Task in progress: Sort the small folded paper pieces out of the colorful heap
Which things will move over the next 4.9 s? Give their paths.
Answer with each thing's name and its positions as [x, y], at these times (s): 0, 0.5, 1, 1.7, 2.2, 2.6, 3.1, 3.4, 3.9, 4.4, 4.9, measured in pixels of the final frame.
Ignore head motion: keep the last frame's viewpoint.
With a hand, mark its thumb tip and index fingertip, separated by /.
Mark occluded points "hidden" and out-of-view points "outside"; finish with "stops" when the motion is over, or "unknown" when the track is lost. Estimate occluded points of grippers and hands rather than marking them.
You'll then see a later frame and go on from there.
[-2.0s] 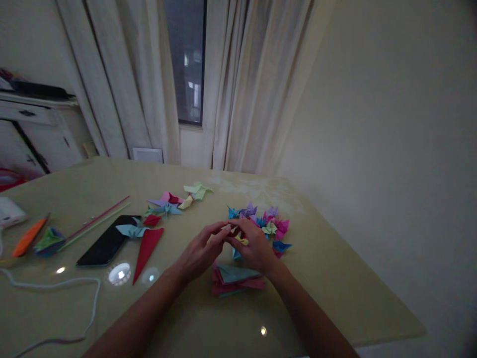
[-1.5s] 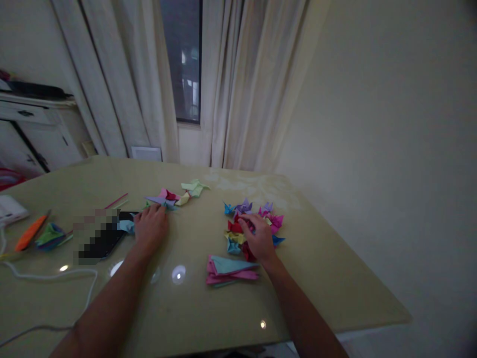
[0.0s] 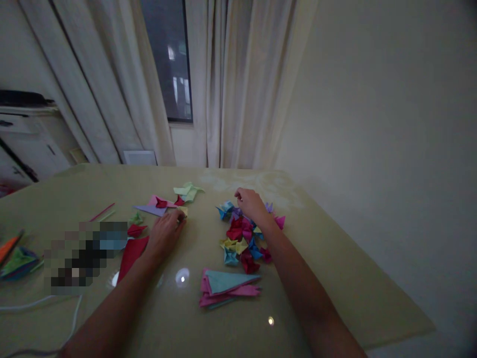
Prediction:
pale yellow-green paper flower: [183, 211] [208, 223] [203, 222] [198, 220] [215, 235] stops
large pale green paper flower: [187, 191] [187, 191] [187, 191] [187, 191] [187, 191] [194, 195] [225, 192] [254, 173] [253, 185] [252, 199] [252, 199]
light blue paper cone: hidden hidden hidden hidden hidden hidden hidden [193, 192] [196, 190] [220, 204] [215, 286]
red paper flower: [180, 201] [180, 201] [180, 201] [180, 201] [180, 201] [180, 201] [180, 201] hidden hidden hidden [171, 216]
left hand: [183, 220]/[184, 220] [200, 233]/[208, 229] [177, 217]/[181, 213] [190, 229]/[196, 229] [198, 202]/[197, 191] [189, 200]/[187, 203] [221, 192]/[223, 190] [194, 200]/[194, 195] [191, 195]/[192, 201] [192, 205]/[192, 196] [174, 222]/[173, 219]
right hand: [239, 199]/[234, 197] [212, 225]/[209, 221] [220, 222]/[219, 224] [218, 223]/[217, 222] [230, 210]/[230, 210] [235, 205]/[236, 205] [226, 190]/[225, 186] [256, 172]/[254, 171] [238, 188]/[237, 181] [232, 208]/[238, 218] [238, 279]/[226, 272]

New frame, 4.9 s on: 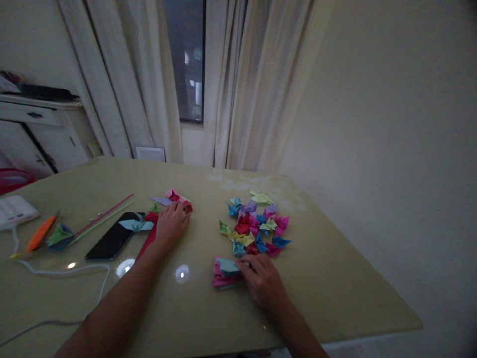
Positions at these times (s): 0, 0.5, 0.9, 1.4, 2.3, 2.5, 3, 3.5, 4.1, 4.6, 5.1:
red paper flower: [187, 208] [205, 217] [237, 251] [245, 221] hidden hidden hidden hidden hidden hidden hidden
lavender paper cone: [162, 201] [162, 201] [162, 201] [175, 206] [227, 219] [226, 221] [233, 263] [230, 265] [234, 266] stops
red paper flower: [174, 197] [174, 197] [174, 197] [174, 197] [174, 197] [174, 197] [174, 197] [176, 197] [233, 222] [260, 219] hidden
pink paper cone: [169, 194] [169, 194] [169, 194] [169, 194] [169, 194] [169, 194] [169, 194] [169, 194] [169, 194] [172, 195] [184, 212]
left hand: [188, 214]/[186, 211] [205, 218]/[205, 217] [236, 243]/[234, 247] [184, 216]/[182, 214] [210, 219]/[212, 210] [209, 216]/[213, 209] [182, 210]/[181, 203] [180, 206]/[181, 198] [220, 230]/[229, 228] [193, 207]/[194, 198] [194, 217]/[196, 220]
right hand: [246, 267]/[235, 261] [240, 270]/[235, 255] [241, 255]/[236, 252] [239, 226]/[237, 226] [238, 227]/[239, 218] [244, 224]/[242, 226] [256, 267]/[248, 265] [254, 270]/[245, 267] [243, 238]/[238, 224] [266, 221]/[261, 219] [264, 222]/[260, 221]

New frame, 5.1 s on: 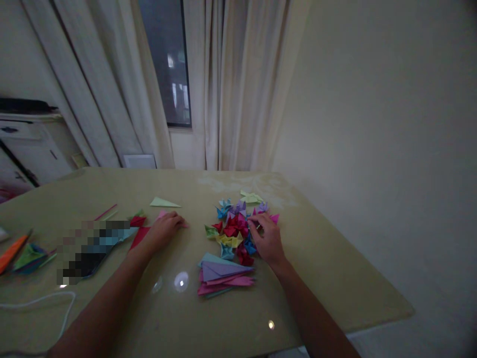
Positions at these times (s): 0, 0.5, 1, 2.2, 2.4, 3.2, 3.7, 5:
pink paper cone: [171, 218] [175, 206] [153, 204] [220, 239] [217, 231] [215, 231] [218, 261] [218, 263]
red paper cone: [139, 237] [139, 237] [139, 237] [139, 237] [139, 237] [139, 237] [141, 254] [218, 253]
light blue paper flower: [118, 236] [118, 236] [118, 236] [118, 236] [118, 236] [118, 236] [118, 236] [94, 246]
left hand: [181, 223]/[184, 225] [182, 209]/[183, 208] [176, 204]/[177, 205] [219, 247]/[217, 235] [218, 240]/[214, 222] [214, 231]/[213, 228] [127, 276]/[139, 261] [150, 222]/[146, 215]
right hand: [250, 221]/[246, 221] [246, 223]/[243, 223] [244, 226]/[239, 226] [232, 236]/[232, 234] [240, 227]/[241, 226] [232, 239]/[228, 230] [239, 269]/[230, 264] [246, 264]/[242, 267]

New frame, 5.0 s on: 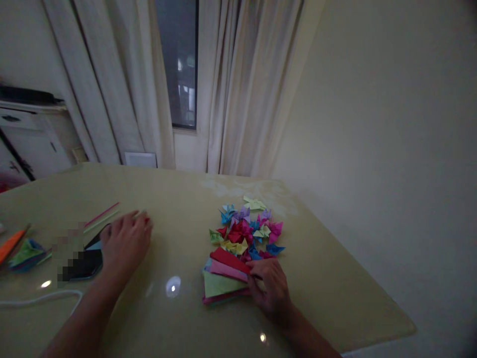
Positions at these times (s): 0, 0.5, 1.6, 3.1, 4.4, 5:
red paper cone: [228, 261] [221, 272] [225, 273] stops
light blue paper flower: [97, 246] [154, 226] [205, 230] [237, 207] stops
small green paper flower: [142, 214] [142, 214] [142, 214] [207, 222] [216, 235] [216, 235]
red paper flower: [142, 221] [142, 221] [142, 221] hidden [194, 228] [205, 226]
left hand: [155, 224]/[151, 217] [158, 226]/[157, 220] [213, 230]/[206, 205] [197, 229]/[202, 226] [199, 230]/[197, 221] [204, 232]/[206, 228]
right hand: [252, 273]/[249, 276] [244, 273]/[238, 274] [208, 229]/[209, 228] [204, 228]/[201, 218] [216, 226]/[215, 222] [207, 229]/[208, 228]

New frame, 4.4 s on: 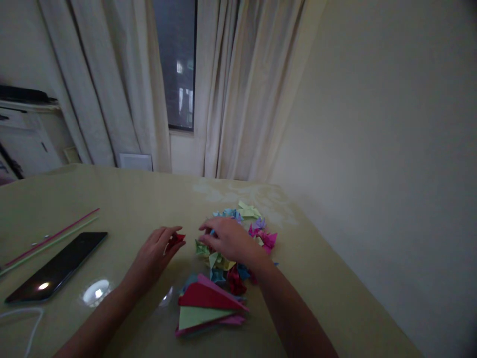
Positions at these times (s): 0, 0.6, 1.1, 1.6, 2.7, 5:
red paper flower: [177, 240] [188, 238] [209, 234] [213, 243] stops
stack of pink and blue paper cones: [211, 317] [211, 317] [211, 317] hidden [199, 339] [201, 338]
left hand: [182, 242]/[181, 231] [186, 246]/[187, 241] [187, 250]/[191, 247] unknown
right hand: [199, 239]/[199, 234] [188, 242]/[191, 241] [212, 233]/[213, 235] [233, 256]/[236, 263] outside/[224, 354] unknown

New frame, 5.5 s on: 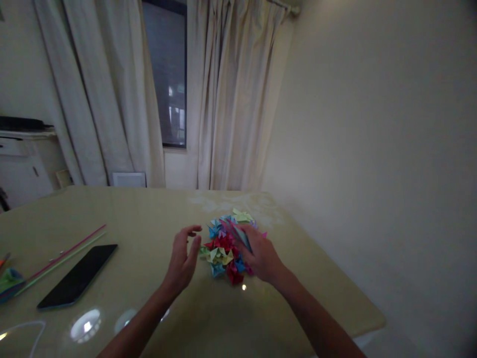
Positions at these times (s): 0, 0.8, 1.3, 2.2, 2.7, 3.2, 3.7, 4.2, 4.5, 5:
large pale green paper flower: [242, 216] [241, 212] [241, 210] [237, 214] [235, 216] [229, 220] [229, 220] [229, 220] hidden hidden
pink paper cone: hidden [236, 265] [239, 260] [206, 249] [190, 244] [187, 247] [183, 251] [174, 255] [168, 258] [168, 258]
light blue paper flower: [224, 221] [224, 221] [224, 221] [195, 217] [199, 213] stops
stack of pink and blue paper cones: [238, 236] [234, 203] [241, 234] [225, 213] [222, 228] [223, 232] [216, 235] [222, 243] [218, 223] [217, 219]
heap of colorful paper flowers: [230, 249] [230, 249] [237, 242] [223, 229] [223, 236] [220, 236] [217, 240] [217, 240] [214, 239] [212, 239]
left hand: [197, 241]/[199, 234] [210, 265]/[212, 245] [241, 279]/[241, 246] [219, 222]/[219, 210] [207, 224]/[203, 213] [218, 240]/[214, 217] [201, 230]/[202, 215] [218, 241]/[214, 219] [221, 240]/[217, 216] [213, 226]/[217, 210]
right hand: [232, 243]/[232, 232] [227, 205]/[233, 202] [234, 214]/[240, 207] [220, 217]/[217, 212] [227, 220]/[228, 210] [213, 233]/[212, 217] [248, 236]/[253, 219] [233, 246]/[237, 224] [222, 224]/[217, 218] [214, 213]/[211, 218]

